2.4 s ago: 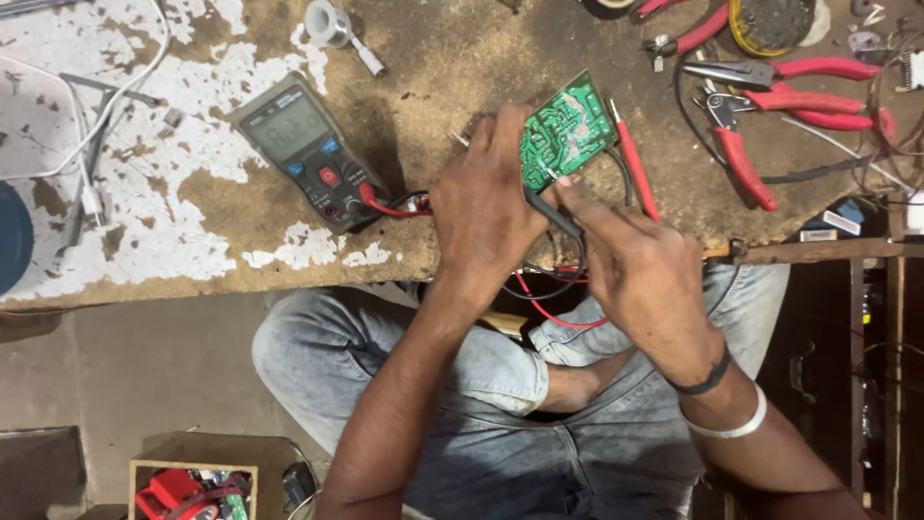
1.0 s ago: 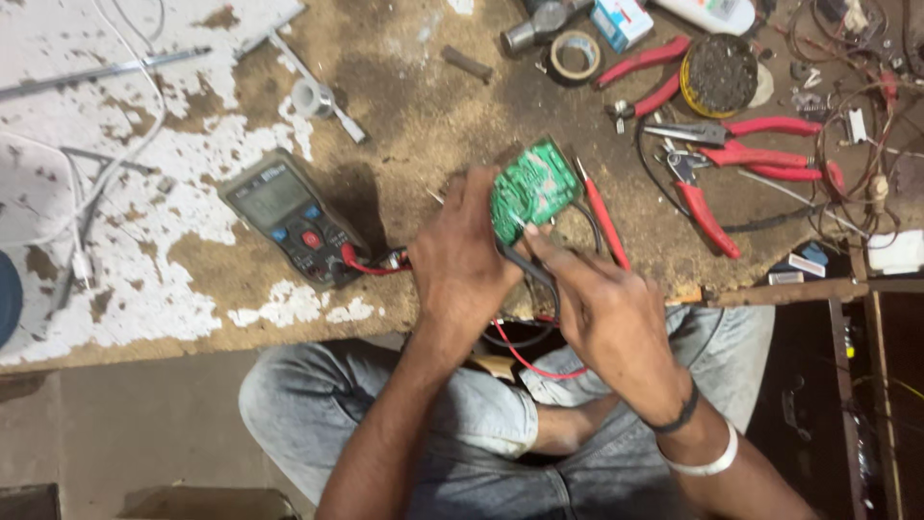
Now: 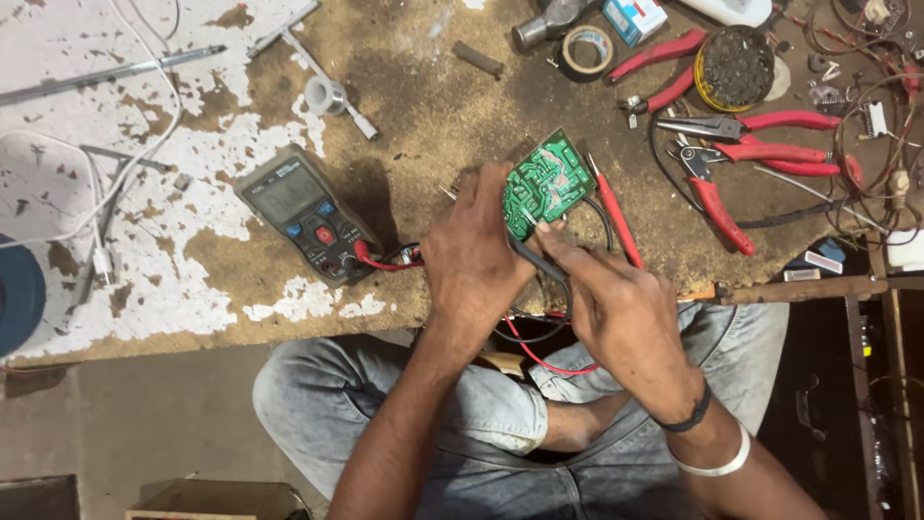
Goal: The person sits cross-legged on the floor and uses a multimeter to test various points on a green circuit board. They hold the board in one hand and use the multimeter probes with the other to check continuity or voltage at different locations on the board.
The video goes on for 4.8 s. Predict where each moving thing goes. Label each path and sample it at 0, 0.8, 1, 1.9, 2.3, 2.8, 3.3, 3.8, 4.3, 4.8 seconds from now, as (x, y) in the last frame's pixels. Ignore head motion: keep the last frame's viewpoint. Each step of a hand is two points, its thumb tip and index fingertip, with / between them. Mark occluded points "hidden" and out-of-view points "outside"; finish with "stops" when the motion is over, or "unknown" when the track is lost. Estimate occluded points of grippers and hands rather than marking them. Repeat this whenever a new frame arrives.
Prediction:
right hand: (572, 269)/(542, 221) (570, 267)/(539, 218) (569, 264)/(538, 220) (569, 265)/(539, 220) (574, 265)/(538, 219) (567, 263)/(537, 220) (562, 256)/(538, 219) stops

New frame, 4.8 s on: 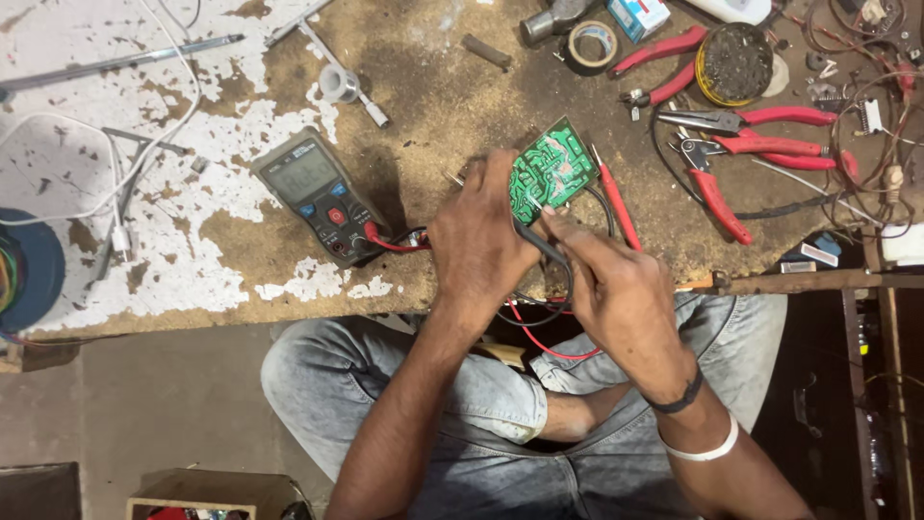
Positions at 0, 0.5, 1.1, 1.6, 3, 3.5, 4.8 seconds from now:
green circuit board: (550, 170) (548, 169) (553, 160) (553, 154) (551, 149) (553, 153) (541, 161)
black multimeter probe: (531, 237) (527, 233) (531, 221) (535, 210) (526, 209) (530, 213) (520, 220)
left hand: (561, 206)/(511, 160) (554, 207)/(513, 162) (558, 193)/(520, 144) (546, 186)/(520, 144) (567, 180)/(525, 138) (555, 181)/(524, 133) (541, 189)/(516, 141)
right hand: (565, 245)/(545, 208) (562, 246)/(543, 207) (568, 235)/(554, 197) (565, 236)/(552, 203) (570, 223)/(556, 189) (572, 220)/(555, 180) (568, 228)/(553, 185)

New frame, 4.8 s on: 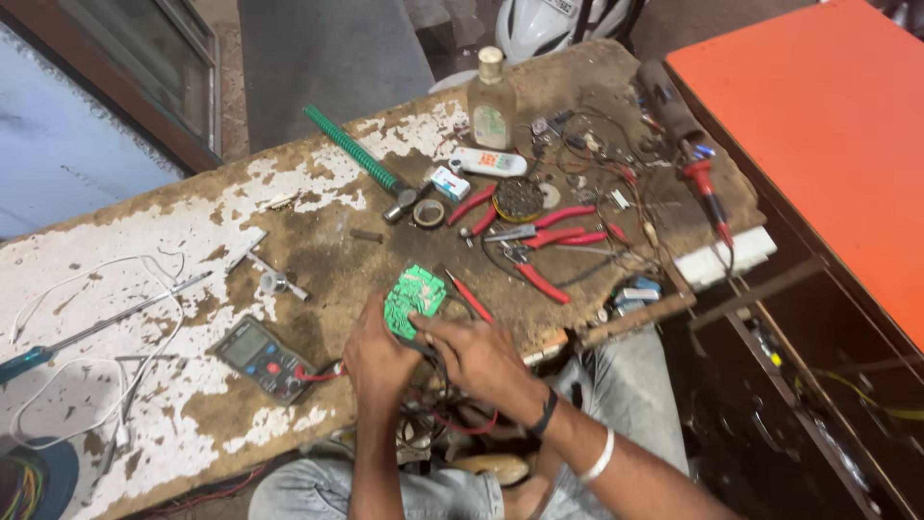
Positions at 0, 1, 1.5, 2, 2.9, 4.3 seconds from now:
red multimeter probe: hidden hidden hidden (453, 366) (408, 336) (403, 338)
black multimeter probe: (413, 345) (411, 362) stops
left hand: (422, 319)/(391, 293) (422, 339)/(392, 309) (420, 337)/(392, 307) (422, 339)/(382, 310) stops
right hand: (425, 334)/(405, 309) (430, 349)/(409, 326) (425, 352)/(404, 326) (429, 356)/(412, 335) stops

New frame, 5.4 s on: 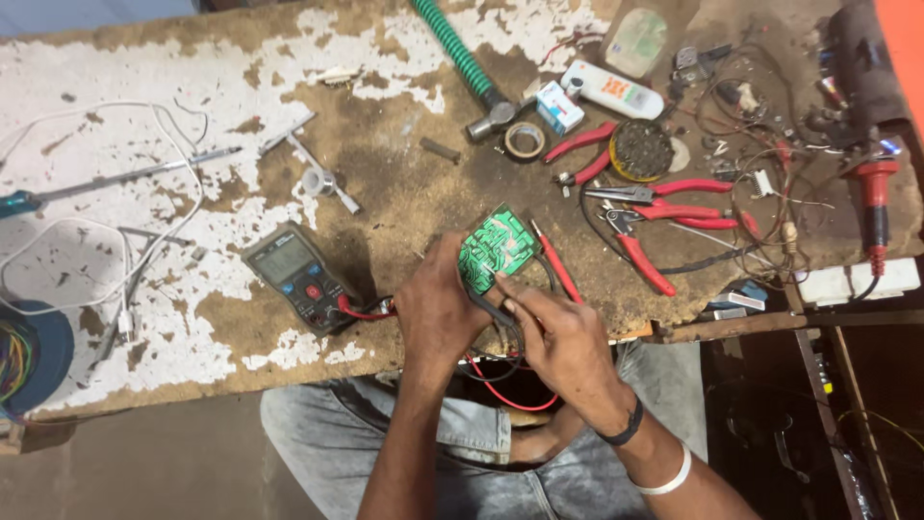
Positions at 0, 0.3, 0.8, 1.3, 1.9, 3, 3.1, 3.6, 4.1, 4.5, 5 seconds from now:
green circuit board: (495, 248) (496, 248) (496, 246) (495, 244) (496, 245) (496, 237) stops
red multimeter probe: (531, 318) (540, 313) (519, 294) (499, 276) (495, 274) (497, 263) (496, 260) hidden hidden hidden (568, 273)
black multimeter probe: (487, 306) (486, 303) (487, 304) (485, 303) (486, 305) (484, 294) stops
left hand: (510, 278)/(471, 241) (509, 278)/(471, 237) (505, 282)/(469, 238) (511, 275)/(467, 239) (509, 279)/(465, 239) (502, 262)/(473, 227) (503, 261)/(474, 226) (506, 264)/(472, 223) (509, 256)/(472, 219) (508, 260)/(475, 219) (517, 266)/(475, 228)
right hand: (517, 309)/(500, 278) (518, 303)/(507, 277) (524, 298)/(505, 270) (520, 298)/(506, 278) (517, 298)/(502, 278) (518, 284)/(507, 264) (518, 283)/(505, 261) (519, 301)/(493, 260) (516, 293)/(495, 256) (520, 289)/(497, 252) (546, 263)/(551, 230)

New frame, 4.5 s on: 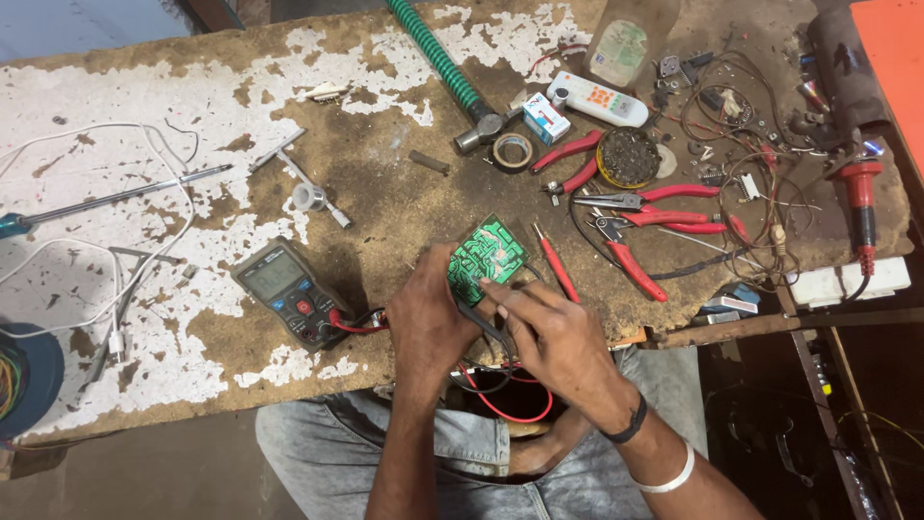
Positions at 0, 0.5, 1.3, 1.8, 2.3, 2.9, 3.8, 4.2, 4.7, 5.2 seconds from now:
red multimeter probe: hidden (556, 298) (550, 312) (548, 312) (555, 308) (550, 313) (552, 311) (538, 315) stops
right hand: (511, 316)/(486, 281) (534, 289)/(536, 256) (506, 294)/(489, 277) (500, 290)/(487, 282) (514, 290)/(503, 281) (506, 296)/(494, 287) (512, 297)/(500, 289) (504, 309)/(499, 294) stops

